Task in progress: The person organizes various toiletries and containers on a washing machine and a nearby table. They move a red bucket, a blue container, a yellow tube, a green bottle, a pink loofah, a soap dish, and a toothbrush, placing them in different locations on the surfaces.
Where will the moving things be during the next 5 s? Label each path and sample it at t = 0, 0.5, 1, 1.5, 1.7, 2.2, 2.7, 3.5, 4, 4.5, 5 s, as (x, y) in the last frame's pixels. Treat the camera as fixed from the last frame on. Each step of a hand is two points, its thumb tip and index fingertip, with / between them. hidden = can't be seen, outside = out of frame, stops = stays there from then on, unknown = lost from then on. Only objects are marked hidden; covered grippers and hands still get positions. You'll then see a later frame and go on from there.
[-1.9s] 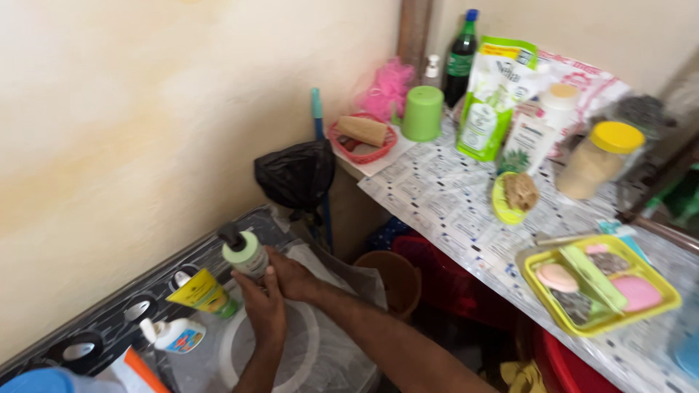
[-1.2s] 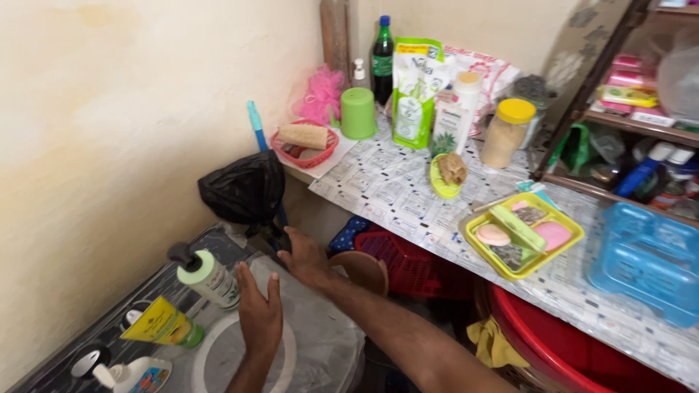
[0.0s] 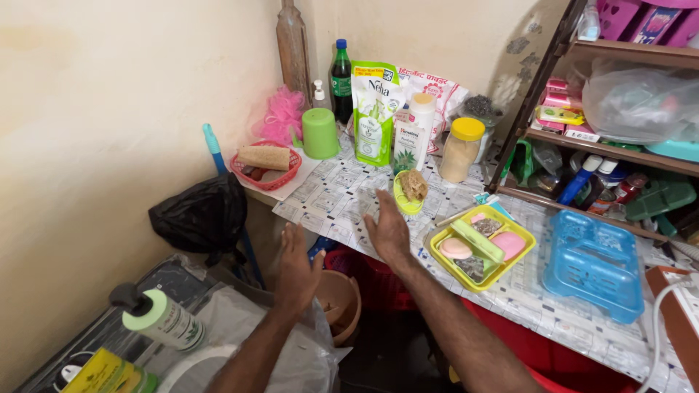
yellow brush with brown scrubber: (410, 190) (400, 185) (392, 177) (278, 247) (248, 297) (223, 351) (228, 350) (230, 347) (224, 354) stops
left hand: (322, 253)/(299, 223) (351, 239)/(329, 210) (338, 242)/(315, 218) (282, 263)/(244, 258) (259, 299)/(221, 294) (232, 352)/(193, 346) (236, 355)/(196, 341) (234, 353)/(197, 335) (245, 334)/(209, 308) (282, 289)/(247, 263) (279, 233)/(250, 217)
right hand: (363, 218)/(379, 190) (383, 203)/(410, 170) (383, 192)/(404, 165) (284, 265)/(280, 228) (259, 320)/(248, 279) (238, 378)/(218, 334) (236, 382)/(225, 326) (239, 384)/(228, 326) (251, 356)/(246, 306) (284, 303)/(287, 261) (268, 217)/(282, 191)

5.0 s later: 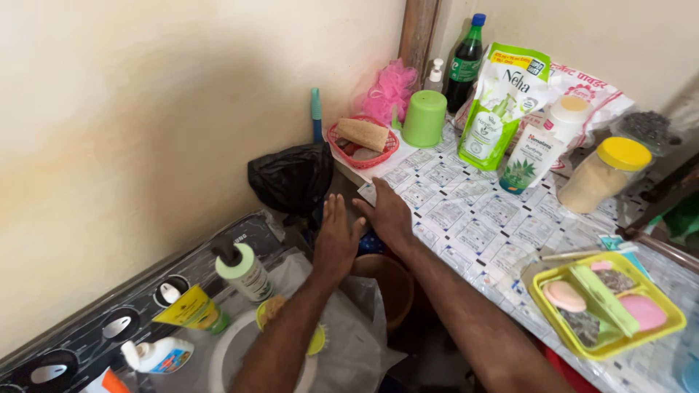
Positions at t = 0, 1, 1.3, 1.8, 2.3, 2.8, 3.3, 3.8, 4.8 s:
red basket with natural loofah: (363, 141) (363, 148) (373, 152) (369, 201) (376, 316) outside outside outside outside
left hand: (363, 223)/(338, 197) (352, 197)/(331, 176) (353, 197)/(333, 191) (361, 227)/(363, 231) (341, 340)/(348, 329) outside outside outside outside
right hand: (356, 202)/(375, 179) (371, 174)/(370, 176) (376, 182)/(376, 178) (381, 248)/(378, 237) (371, 301)/(381, 250) outside/(296, 361) outside outside outside

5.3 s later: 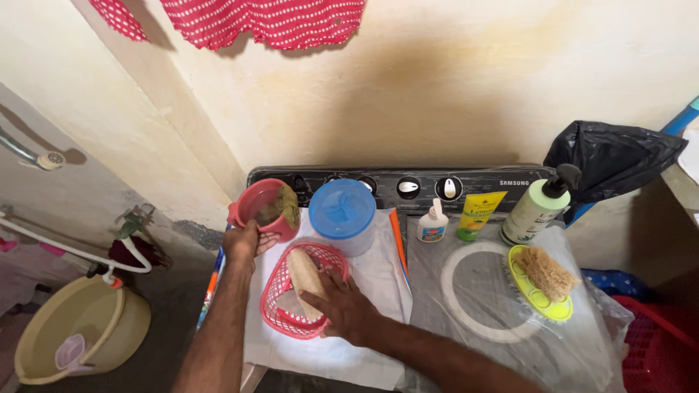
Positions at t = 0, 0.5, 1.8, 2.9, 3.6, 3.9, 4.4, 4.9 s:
red basket with natural loofah: (304, 289) (295, 280) hidden (321, 285) stops
red mug with rag: (268, 210) (265, 207) hidden (289, 218) stops
left hand: (255, 223)/(262, 230) (241, 215)/(250, 232) (531, 196)/(534, 161) (580, 187)/(576, 149) (649, 191)/(666, 146) outside outside outside
right hand: (325, 339)/(303, 294) (332, 318)/(315, 276) (516, 218)/(553, 169) (568, 216)/(587, 166) (619, 211)/(651, 164) outside outside outside

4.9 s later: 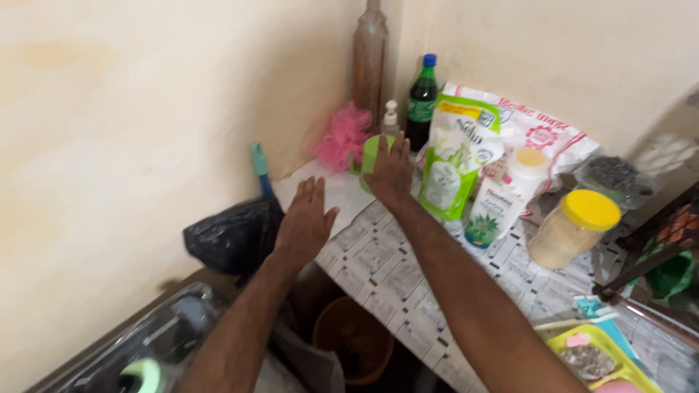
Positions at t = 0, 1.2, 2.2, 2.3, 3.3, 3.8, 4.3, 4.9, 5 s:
green plastic mug: (377, 162) (387, 148) hidden hidden outside outside outside outside outside
pink mesh bath pouf: (343, 136) (328, 161) (130, 218) outside outside outside outside stops
left hand: (336, 209)/(318, 179) (304, 205)/(280, 178) (214, 267)/(110, 225) (100, 292)/outside outside outside outside outside outside
right hand: (363, 177)/(383, 135) (342, 143)/(349, 124) unknown

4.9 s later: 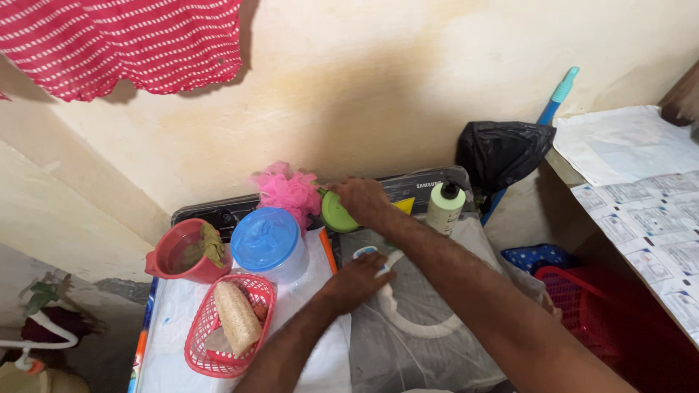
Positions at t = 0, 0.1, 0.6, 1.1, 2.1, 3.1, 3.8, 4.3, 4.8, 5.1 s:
small white pump bottle: (371, 260) (380, 269) (366, 257) (376, 268) (361, 245) (358, 245) (372, 242) stops
left hand: (374, 285)/(390, 271) (373, 277)/(382, 256) (374, 268)/(365, 248) (336, 211)/(324, 183) (389, 259)/(357, 233) (371, 261)/(349, 235) (377, 206)/(346, 170) (527, 177)/(518, 126) (514, 165)/(496, 161) (469, 178)/(448, 170)
right hand: (340, 200)/(329, 188) (343, 200)/(331, 188) (344, 202)/(339, 186) (340, 185)/(339, 161) (396, 189)/(390, 167) (392, 198)/(388, 187) (387, 192)/(383, 163) (522, 173)/(539, 135) (624, 158)/(647, 127) (586, 161)/(601, 130)

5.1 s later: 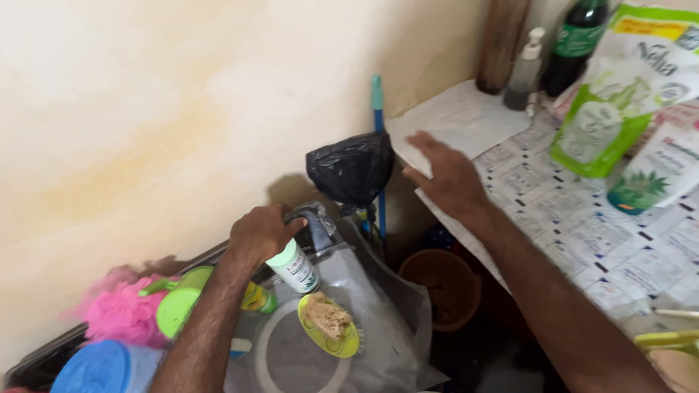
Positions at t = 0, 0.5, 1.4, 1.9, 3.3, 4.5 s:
green and white refill pouch: (620, 93) (620, 93) (638, 112) (596, 120) outside outside
left hand: (305, 223)/(288, 217) (315, 220)/(292, 188) (535, 159)/(534, 106) (534, 150)/(532, 93) outside/(189, 377) outside
right hand: (405, 173)/(407, 138) (323, 234)/(316, 197) (614, 99)/(663, 53) (628, 70)/(621, 63) (237, 364)/(227, 342) outside

